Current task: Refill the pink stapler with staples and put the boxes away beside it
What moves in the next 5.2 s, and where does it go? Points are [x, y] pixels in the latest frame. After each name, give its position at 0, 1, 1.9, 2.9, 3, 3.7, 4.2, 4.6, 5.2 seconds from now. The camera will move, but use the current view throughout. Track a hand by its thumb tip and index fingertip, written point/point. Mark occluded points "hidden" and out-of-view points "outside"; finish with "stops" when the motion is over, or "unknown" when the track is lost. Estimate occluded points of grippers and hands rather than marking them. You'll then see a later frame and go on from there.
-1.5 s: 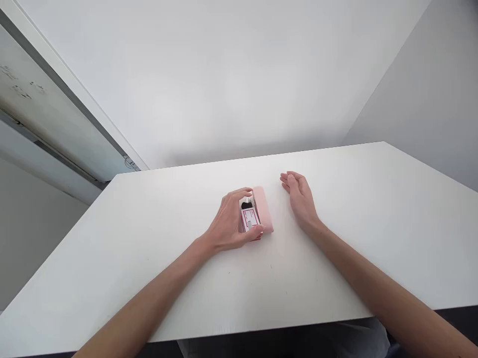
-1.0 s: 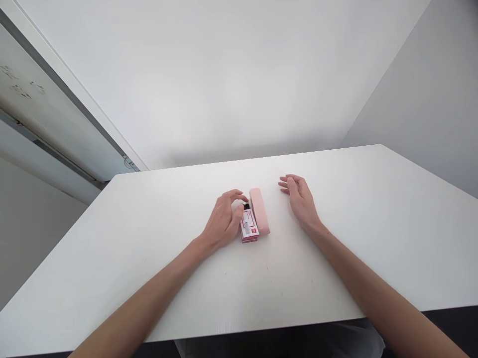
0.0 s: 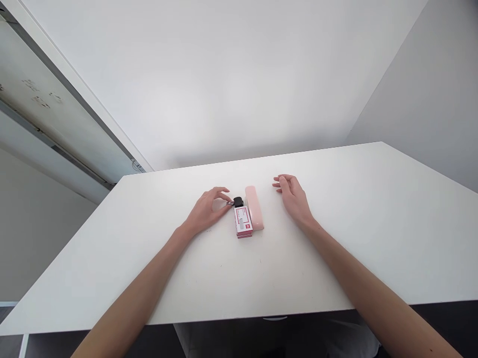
black binder clips: [238, 202] [170, 199] stops
red and white staple box: [243, 219] [243, 219] [231, 215] [147, 238] stops
red and white staple box: [244, 233] [244, 233] [231, 227] [167, 223] stops
red and white staple box: [245, 237] [245, 237] [232, 230] [175, 211] stops
left hand: [230, 205]/[229, 193] [166, 204]/[156, 197] [237, 234]/[224, 198] [170, 234]/[148, 206] [180, 232]/[171, 210] [244, 212]/[244, 204] [244, 210]/[244, 212] [250, 220]/[245, 215] [250, 223]/[251, 217]
right hand: [283, 177]/[277, 179] [279, 181]/[276, 182] [279, 181]/[276, 181] [275, 185]/[273, 185] [270, 189]/[268, 190] [253, 213]/[247, 204] [251, 208]/[249, 204] [250, 205]/[245, 203] [251, 210]/[242, 204]

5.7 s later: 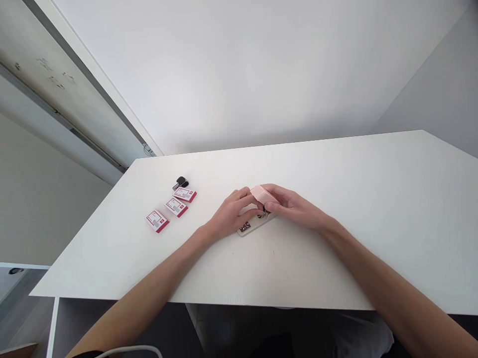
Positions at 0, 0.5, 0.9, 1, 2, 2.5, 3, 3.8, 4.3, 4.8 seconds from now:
pink stapler: [260, 206] [262, 206] [270, 189] [271, 187] [260, 184] [241, 183] [205, 176] [200, 174] stops
red and white staple box: [185, 194] [185, 194] [185, 194] [185, 194] [185, 194] [185, 194] [185, 194] [185, 194] [198, 200] [256, 203]
silver strip of staples: hidden [241, 183] [226, 174] [233, 177] [268, 182] [286, 169] [290, 168] [288, 168] [287, 168] [276, 181]
left hand: [262, 211]/[263, 210] [239, 180]/[240, 187] [227, 171]/[227, 180] [230, 172]/[231, 181] [249, 188]/[247, 183] [256, 202]/[262, 185] [218, 183]/[205, 160] [208, 208]/[197, 186] [191, 211]/[203, 192] [250, 211]/[248, 185]
right hand: [265, 203]/[253, 196] [268, 199]/[257, 195] [271, 187]/[267, 181] [271, 186]/[268, 179] [268, 186]/[266, 188] [287, 173]/[280, 177] [291, 171]/[283, 175] [291, 171]/[284, 176] [290, 170]/[282, 175] [278, 184]/[272, 188]

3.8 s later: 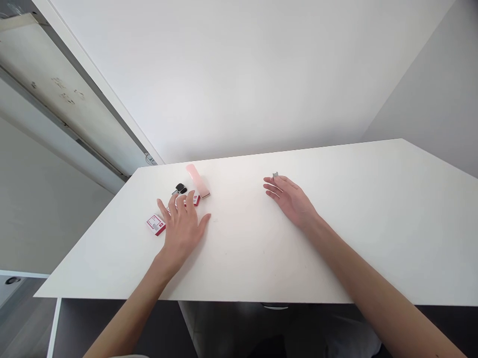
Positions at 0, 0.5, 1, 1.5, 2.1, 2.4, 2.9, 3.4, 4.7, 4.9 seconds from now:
red and white staple box: [192, 199] [193, 204] [241, 205] [240, 202] [244, 203] [251, 217] [254, 216] [256, 219] stops
silver strip of staples: [275, 175] [274, 175] [264, 187] [259, 192] [262, 183] [257, 187] [245, 205] [244, 214] hidden hidden
left hand: [204, 212]/[194, 192] [189, 215]/[200, 197] [242, 214]/[239, 190] [245, 210]/[237, 190] [247, 212]/[242, 192] [254, 226]/[252, 202] [236, 207]/[241, 203] [240, 208]/[244, 202] [254, 226]/[252, 211] [257, 230]/[257, 212]
right hand: [276, 177]/[272, 181] [275, 176]/[270, 181] [265, 188]/[261, 193] [258, 194]/[256, 199] [262, 184]/[262, 192] [260, 186]/[259, 194] [250, 205]/[246, 208] [249, 210]/[247, 209] [255, 200]/[253, 207] [258, 196]/[256, 202]

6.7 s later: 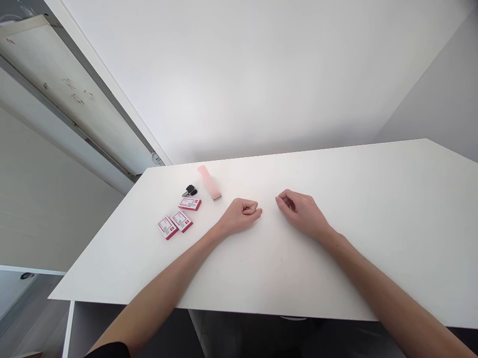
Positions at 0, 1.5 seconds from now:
right hand: [278, 199]/[283, 209] [279, 206]/[295, 212]

